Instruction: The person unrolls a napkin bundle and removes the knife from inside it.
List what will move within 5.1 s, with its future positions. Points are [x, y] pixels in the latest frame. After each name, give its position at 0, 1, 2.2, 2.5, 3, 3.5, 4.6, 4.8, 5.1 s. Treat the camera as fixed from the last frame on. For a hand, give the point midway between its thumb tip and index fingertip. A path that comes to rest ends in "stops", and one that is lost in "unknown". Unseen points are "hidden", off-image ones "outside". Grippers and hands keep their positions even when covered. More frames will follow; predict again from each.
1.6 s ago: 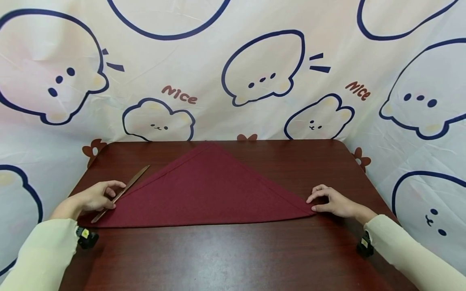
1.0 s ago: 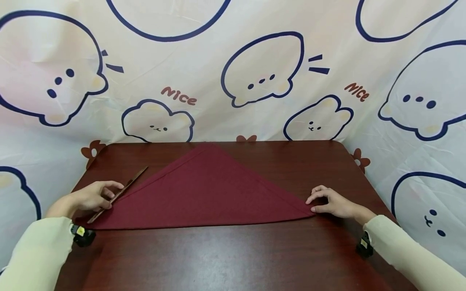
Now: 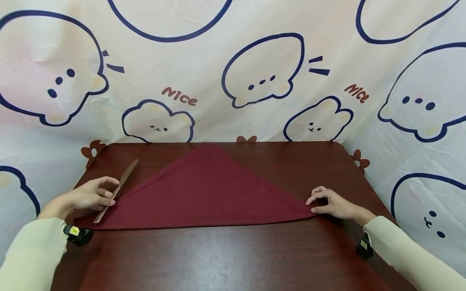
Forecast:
copper-colored table knife: [116, 192] [121, 181] [129, 178] [134, 177] [146, 176] [158, 172] [178, 168] [184, 166] [193, 165]
left hand: [113, 193] [116, 184] [128, 179] [133, 178] [143, 177] [156, 174] [176, 169] [182, 168] [190, 167]

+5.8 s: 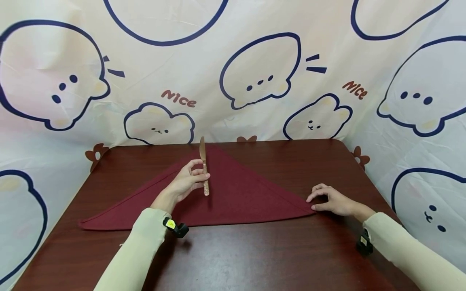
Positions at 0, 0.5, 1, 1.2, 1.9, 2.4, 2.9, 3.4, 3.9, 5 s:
copper-colored table knife: [205, 167] [215, 167] [226, 165] [229, 165] [240, 163] [246, 165] [250, 164] [260, 165] [265, 165] [263, 164]
left hand: [202, 168] [213, 168] [223, 167] [226, 167] [237, 164] [244, 166] [248, 167] [257, 167] stops

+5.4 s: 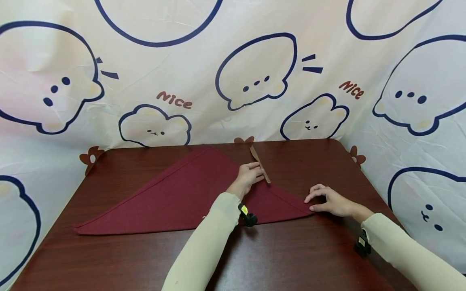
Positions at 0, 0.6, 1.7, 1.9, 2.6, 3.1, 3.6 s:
left hand: [257, 166] [258, 162] [255, 162] [256, 164] [251, 170] [245, 174] unknown

